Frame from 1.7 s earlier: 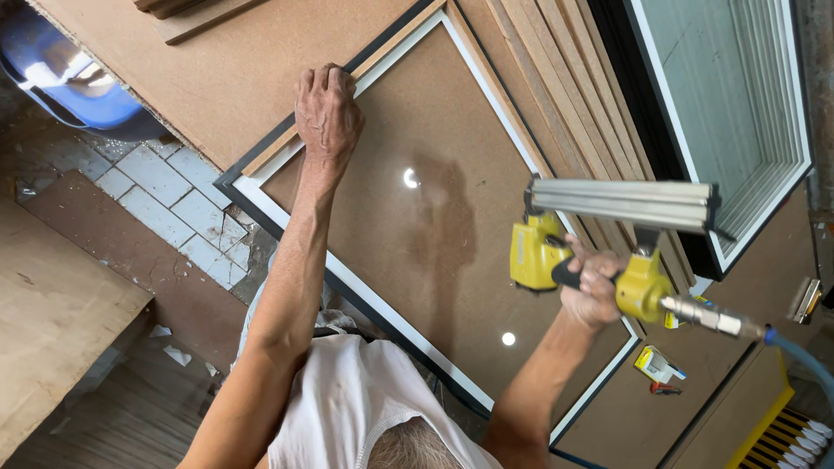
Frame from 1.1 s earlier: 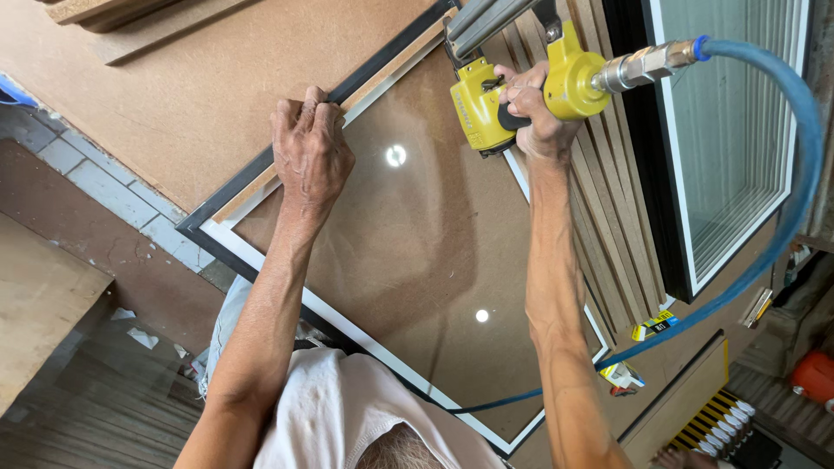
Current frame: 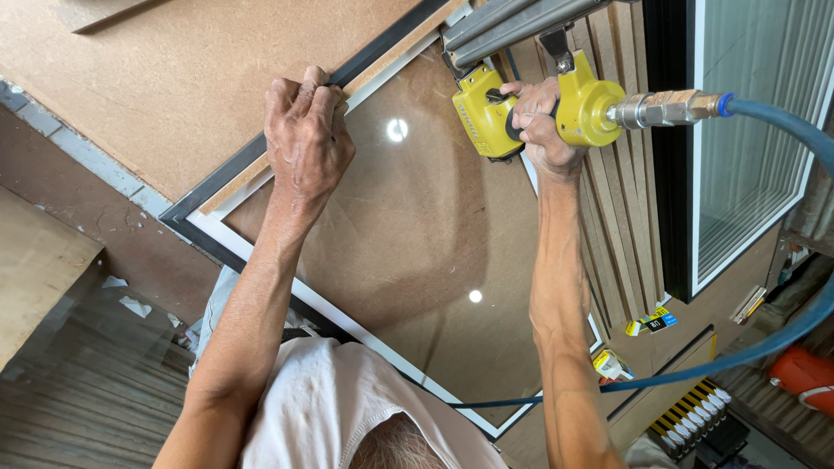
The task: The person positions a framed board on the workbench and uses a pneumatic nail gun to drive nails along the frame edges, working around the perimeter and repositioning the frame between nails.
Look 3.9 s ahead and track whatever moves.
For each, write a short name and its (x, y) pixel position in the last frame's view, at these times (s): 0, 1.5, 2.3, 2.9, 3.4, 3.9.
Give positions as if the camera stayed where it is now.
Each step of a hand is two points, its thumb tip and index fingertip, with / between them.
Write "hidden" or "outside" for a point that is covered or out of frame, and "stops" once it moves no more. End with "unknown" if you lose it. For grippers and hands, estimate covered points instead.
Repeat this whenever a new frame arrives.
yellow pneumatic nail gun: (532, 91) (337, 237) (324, 244) (548, 415) (575, 453) (577, 454)
black picture frame with glass and white border: (397, 221) (397, 221) (397, 221) (397, 221) (397, 221) (464, 248)
short wooden strip: (332, 104) (354, 77) (354, 77) hidden hidden hidden
left hand: (334, 104)/(337, 99) (233, 192)/(232, 170) (267, 184)/(242, 163) unknown
right hand: (529, 121)/(538, 123) (383, 239)/(397, 242) (378, 248)/(389, 247) (512, 398)/(519, 396) (553, 438)/(550, 432) (391, 378)/(384, 368)

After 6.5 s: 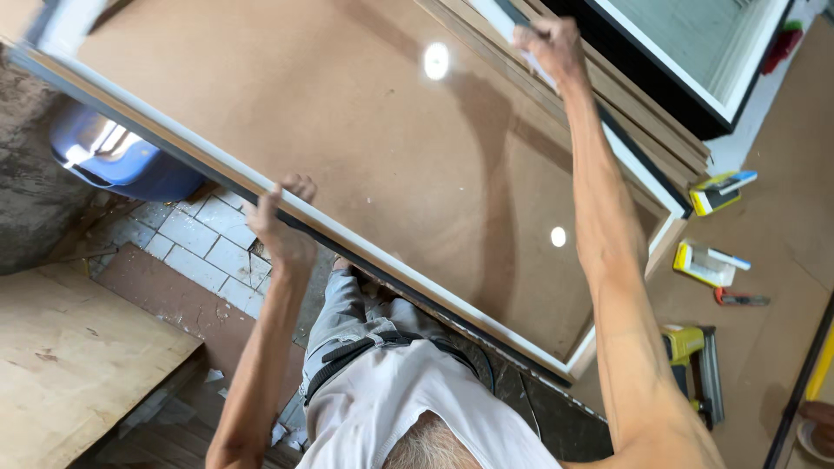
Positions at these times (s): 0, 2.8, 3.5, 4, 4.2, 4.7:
yellow pneumatic nail gun: (688, 365) (688, 365) (707, 392) (736, 391) (741, 380) (733, 361)
black picture frame with glass and white border: (365, 150) (410, 193) stops
short wooden strip: (628, 293) (684, 292) stops
long wooden strip: hidden hidden (499, 107) (508, 89) (501, 87) (529, 97)
left hand: (277, 192)/(270, 189) (518, 133)/(522, 132) (494, 96)/(489, 95) (516, 101)/(512, 79) (521, 76)/(518, 75) (521, 93)/(524, 88)
right hand: (507, 31)/(513, 32) (435, 370)/(428, 370) (717, 422)/(697, 420) (732, 423)/(733, 426) (729, 407)/(738, 409) (714, 372)/(732, 374)

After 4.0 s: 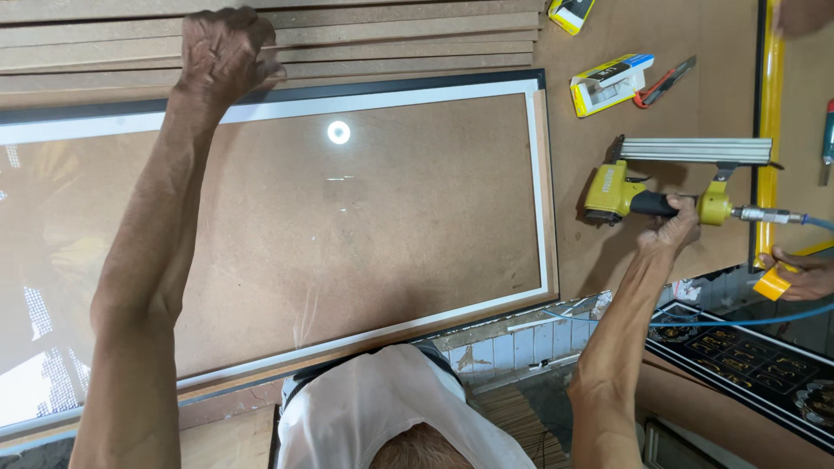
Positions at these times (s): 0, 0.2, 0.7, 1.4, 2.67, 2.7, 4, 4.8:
yellow pneumatic nail gun: (662, 186) (659, 179) (642, 174) (642, 170) (630, 166) (633, 168) (576, 125) (551, 111)
long wooden strip: (261, 55) (253, 56) (286, 48) (263, 106) (231, 102) (232, 98) (308, 113) (313, 118)
left hand: (280, 60)/(252, 42) (259, 28)/(255, 28) (273, 53)/(271, 46) (290, 106)/(288, 98) (291, 100)/(290, 91) (293, 103)/(288, 91) (444, 104)/(444, 93) (448, 102)/(450, 93)
right hand: (678, 196)/(681, 196) (669, 188)/(678, 183) (640, 171)/(656, 161) (648, 167)/(668, 161) (646, 165)/(678, 144) (645, 166)/(683, 140) (572, 158)/(584, 154) (563, 144)/(571, 141)

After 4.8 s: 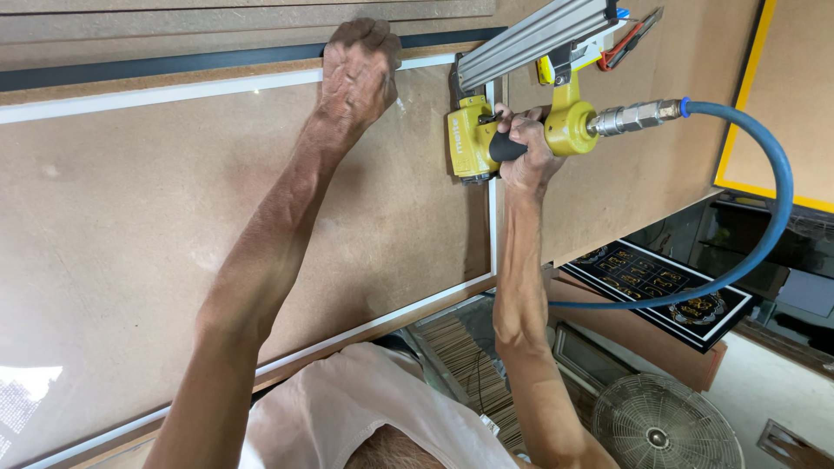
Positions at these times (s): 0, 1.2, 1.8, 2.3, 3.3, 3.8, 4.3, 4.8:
yellow pneumatic nail gun: (521, 115) (419, 133) (400, 129) (346, 163) (197, 171) (142, 224) outside outside
long wooden strip: (208, 76) (84, 85) (96, 80) (20, 84) outside outside stops
left hand: (389, 57)/(390, 45) (233, 70)/(220, 66) (268, 60)/(262, 51) (223, 56)/(200, 41) (67, 85)/(57, 69) outside outside outside
right hand: (521, 126)/(530, 123) (423, 152)/(436, 138) (408, 152)/(421, 133) (349, 184)/(365, 164) (211, 204)/(222, 179) (161, 251)/(172, 226) outside outside

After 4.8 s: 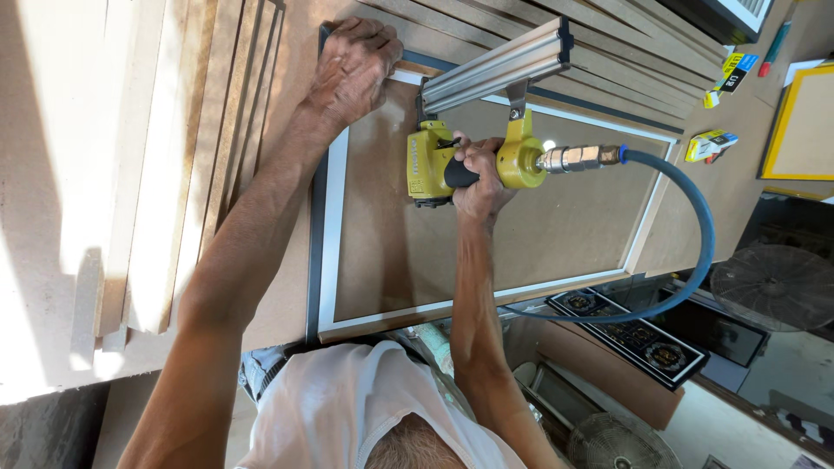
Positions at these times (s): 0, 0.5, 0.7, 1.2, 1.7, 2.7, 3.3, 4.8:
yellow pneumatic nail gun: (476, 137) (475, 148) (480, 150) (513, 126) (492, 122) (503, 128) (432, 58) (405, 122)
short wooden strip: hidden hidden hidden (166, 139) (251, 145) (274, 147) (296, 160) (307, 145)
left hand: (384, 63)/(395, 50) (386, 57)/(392, 50) (380, 49)/(391, 31) (160, 135)/(153, 124) (273, 180)/(268, 158) (284, 163)/(280, 147) (304, 169)/(303, 166) (326, 153)/(305, 150)
right hand: (473, 157)/(488, 145) (473, 167)/(486, 159) (480, 166)/(492, 163) (514, 139)/(523, 131) (486, 130)/(498, 115) (506, 145)/(511, 137) (447, 77)/(451, 64) (430, 142)/(432, 138)

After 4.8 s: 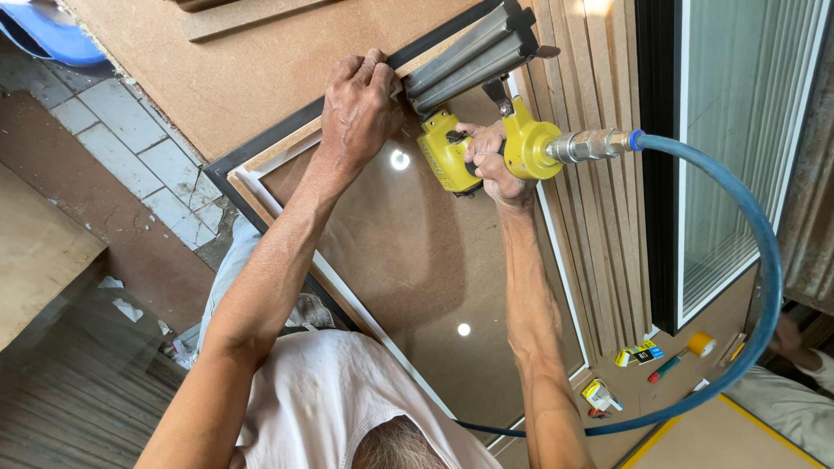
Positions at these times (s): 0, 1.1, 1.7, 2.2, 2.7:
yellow pneumatic nail gun: (485, 124) (395, 166) (401, 177) (482, 339) (514, 465)
short wooden strip: (371, 96) (390, 67) (394, 69) (345, 37) hidden
left hand: (392, 100)/(387, 75) (309, 145)/(297, 124) (301, 148)/(295, 124) (223, 110)/(238, 95) unknown
right hand: (484, 158)/(490, 154) (403, 203)/(410, 195) (412, 216)/(417, 207) (478, 359)/(488, 356) outside

